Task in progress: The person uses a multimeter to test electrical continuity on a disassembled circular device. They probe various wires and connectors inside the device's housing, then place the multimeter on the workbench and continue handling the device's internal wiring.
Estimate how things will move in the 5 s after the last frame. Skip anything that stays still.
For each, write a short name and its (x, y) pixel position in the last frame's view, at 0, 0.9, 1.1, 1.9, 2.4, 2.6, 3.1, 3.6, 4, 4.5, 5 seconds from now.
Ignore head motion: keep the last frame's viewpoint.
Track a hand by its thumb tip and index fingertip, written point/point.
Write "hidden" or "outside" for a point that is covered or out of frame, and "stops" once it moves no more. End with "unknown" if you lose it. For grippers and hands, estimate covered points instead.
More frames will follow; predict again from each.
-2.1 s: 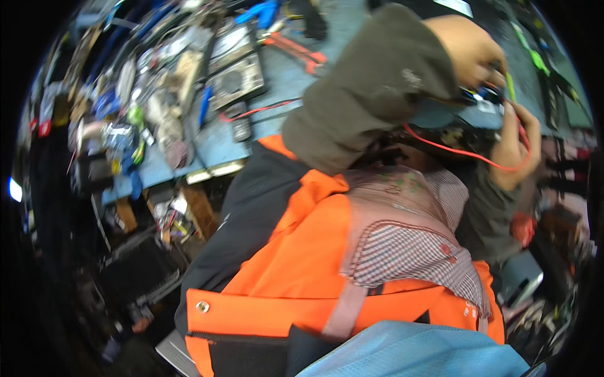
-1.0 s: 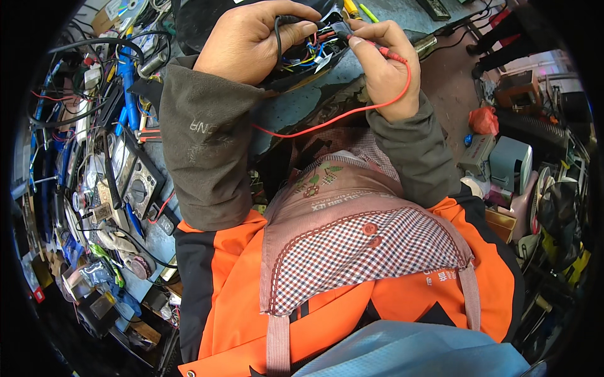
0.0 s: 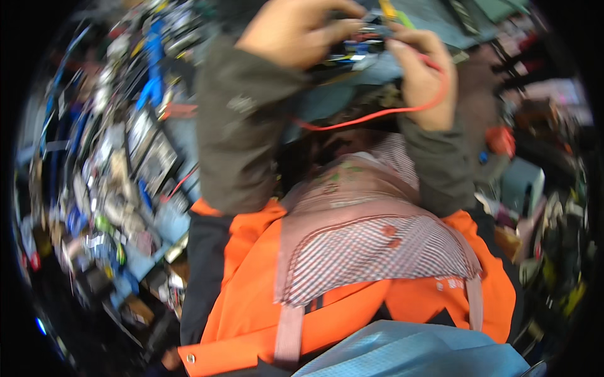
red multimeter probe: (422, 57) (432, 58) (419, 53) (425, 55) (427, 60) (425, 64) (422, 64) (418, 63) (418, 62) (420, 63) (434, 64)
black multimeter probe: (345, 19) (365, 14) (348, 15) (366, 14) (341, 14) (344, 18) (346, 19) (343, 19) (340, 18) (344, 17) (357, 14)
left hand: (357, 26)/(362, 17) (372, 27)/(370, 16) (361, 25)/(363, 20) (371, 28)/(367, 15) (355, 27)/(359, 22) stops
right hand: (395, 42)/(396, 35) (402, 42)/(403, 37) (396, 41)/(398, 32) (398, 40)/(398, 32) (401, 46)/(404, 42) (400, 51)/(402, 48) (398, 51)/(401, 49) (395, 50)/(399, 46) (392, 50)/(394, 46) (394, 50)/(398, 43) (401, 48)/(402, 45)

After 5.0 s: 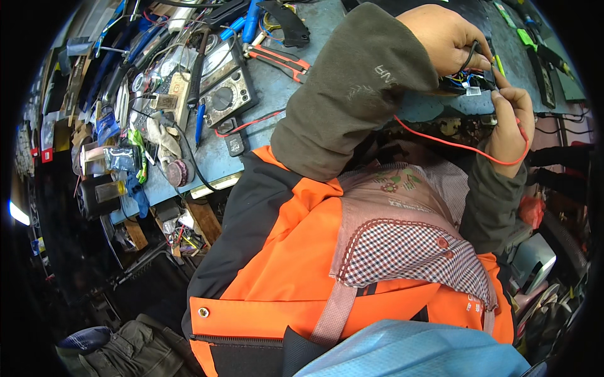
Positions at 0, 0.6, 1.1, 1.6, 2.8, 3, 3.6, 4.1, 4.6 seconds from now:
red multimeter probe: (517, 121) (494, 143) (468, 107) (466, 97) (483, 121) (484, 129) (479, 123) stops
black multimeter probe: (479, 51) (477, 83) (466, 93) (465, 83) (480, 104) (483, 107) (481, 105) stops
small black wired switch: (487, 80) (488, 91) (472, 61) (464, 51) (427, 27) (434, 32) (435, 37) stops
left hand: (487, 68)/(485, 61) (479, 101)/(491, 86) (471, 66)/(472, 49) (461, 55)/(463, 37) (417, 36)/(440, 21) (423, 43)/(445, 26) (420, 43)/(443, 25) (423, 46)/(447, 28) (422, 46)/(448, 30)
right hand: (497, 94)/(498, 92) (478, 115)/(516, 94) (464, 99)/(480, 84) (458, 89)/(477, 66) (473, 89)/(486, 74) (471, 86)/(484, 74) (460, 81)/(473, 70) (458, 82)/(470, 71) (455, 80)/(468, 69)

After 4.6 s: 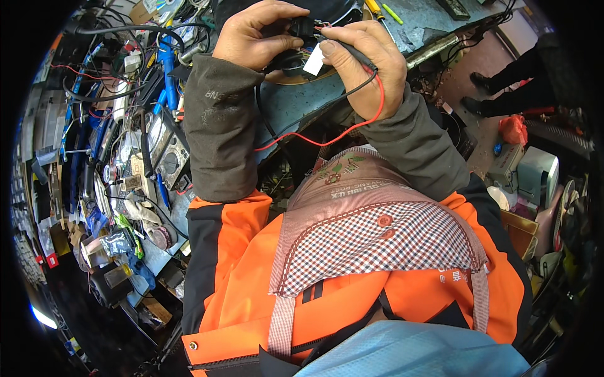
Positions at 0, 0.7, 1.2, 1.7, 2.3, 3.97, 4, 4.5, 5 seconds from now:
red multimeter probe: (365, 68) (368, 69) (365, 67) (367, 68) (379, 65) (372, 68) stops
small black wired switch: (302, 26) (303, 26) (301, 27) (303, 27) (315, 33) (309, 31) (309, 31) (307, 28) (311, 24)
left hand: (293, 41)/(303, 14) (293, 43)/(305, 15) (294, 42)/(303, 16) (288, 29)/(299, 14) (304, 32)/(312, 17) (295, 44)/(312, 20) (295, 44)/(313, 20) (298, 43)/(303, 11) (307, 36)/(297, 21)
right hand: (320, 52)/(326, 34) (326, 50)/(327, 32) (322, 51)/(326, 35) (325, 51)/(326, 36) (339, 43)/(332, 33) (332, 49)/(327, 36) stops

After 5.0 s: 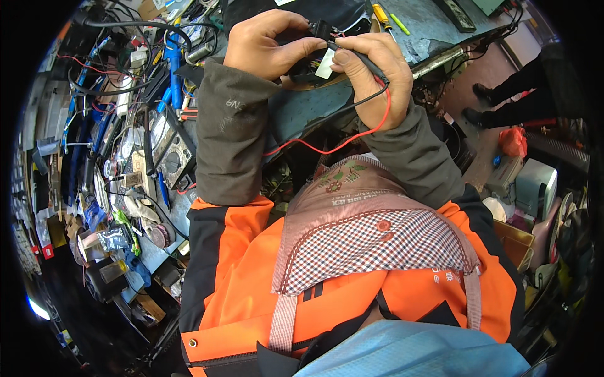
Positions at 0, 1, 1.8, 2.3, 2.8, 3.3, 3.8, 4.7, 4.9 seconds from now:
red multimeter probe: (377, 79) (385, 70) (381, 77) (397, 102) (405, 121) (403, 121) (404, 119) (380, 72) (380, 67)
black multimeter probe: (364, 61) (375, 55) (373, 65) (387, 92) (397, 110) (396, 112) (395, 110) (378, 62) (377, 57)
small black wired switch: (321, 31) (327, 24) (322, 21) (336, 21) (363, 28) (356, 24) (355, 27) (354, 32) (358, 34)
left hand: (315, 43)/(307, 27) (320, 29)/(312, 22) (320, 31)/(317, 13) (332, 37)/(337, 13) (360, 33)/(363, 17) (356, 31)/(354, 11) (354, 35)/(350, 14) (350, 36)/(351, 20) (350, 37)/(354, 25)
right hand: (337, 58)/(340, 44) (347, 44)/(344, 34) (342, 54)/(346, 37) (364, 76)/(374, 58) (377, 97)/(391, 81) (375, 102)/(391, 85) (376, 103)/(394, 85) (369, 55)/(377, 38) (368, 53)/(375, 37)

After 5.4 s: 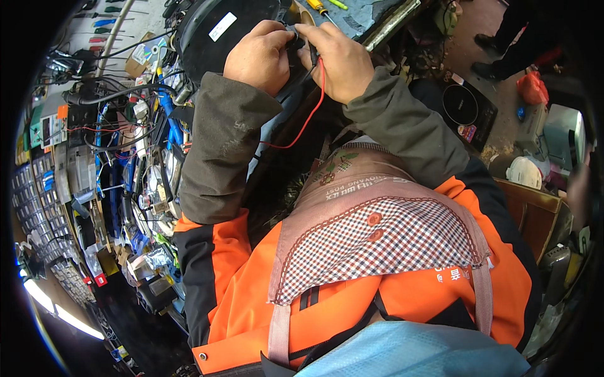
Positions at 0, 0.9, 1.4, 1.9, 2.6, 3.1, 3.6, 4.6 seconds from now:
red multimeter probe: (319, 59) (340, 68) (325, 56) (310, 53) (353, 91) (327, 122) (335, 116) (313, 113)
black multimeter probe: (311, 50) (329, 60) (317, 50) (298, 50) (337, 84) (318, 111) (329, 105) (306, 101)
left hand: (279, 45)/(291, 34) (232, 91)/(231, 72) (199, 173)/(195, 165) (198, 186)/(196, 179) (216, 188)/(210, 183) (308, 172)/(297, 164) (293, 195)/(289, 194) (296, 257)/(297, 254)
right hand: (303, 52)/(299, 28) (312, 53)/(311, 39) (302, 51)/(305, 36) (297, 54)/(291, 36) (319, 84)/(312, 53) (306, 120)/(290, 98) (309, 110)/(306, 104) (290, 111)/(286, 107)

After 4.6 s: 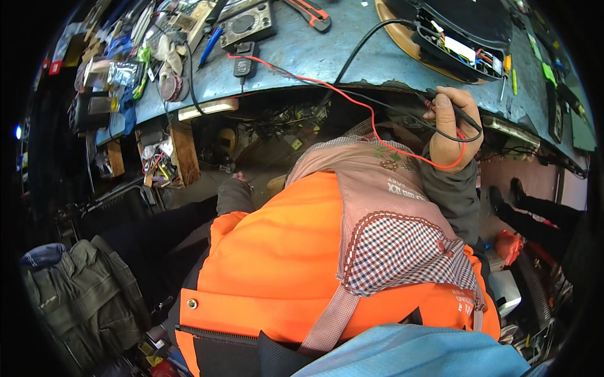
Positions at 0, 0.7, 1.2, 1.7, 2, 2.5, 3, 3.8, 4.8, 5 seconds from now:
red multimeter probe: (448, 121) (425, 107) (427, 105) (404, 117) (401, 116) (407, 107) (320, 60) (322, 67) (375, 85) (374, 89)
black multimeter probe: (456, 109) (429, 91) (428, 88) (405, 102) (401, 102) (408, 97) (341, 51) (340, 57) (380, 75) (379, 79)
black power plug with cord: hidden (215, 123) (196, 100) (237, 10) (234, 10) (216, 13) (267, 58) (282, 59) (225, 115) (224, 116)
left hand: (239, 168)/(241, 166) (212, 141)/(218, 132) (209, 100)/(210, 101) (254, 21)/(239, 23) (246, 22)/(242, 20) (230, 18)/(234, 11) (249, 54)/(267, 48) (263, 58)/(286, 49) (225, 113)/(222, 109) (221, 113)/(222, 115)
right hand: (438, 96)/(437, 89) (408, 83)/(404, 77) (412, 81)/(409, 69) (385, 98)/(383, 90) (382, 99)/(380, 92) (388, 91)/(381, 77) (338, 40)/(320, 39) (348, 44)/(323, 50) (377, 66)/(363, 65) (376, 70)/(362, 68)

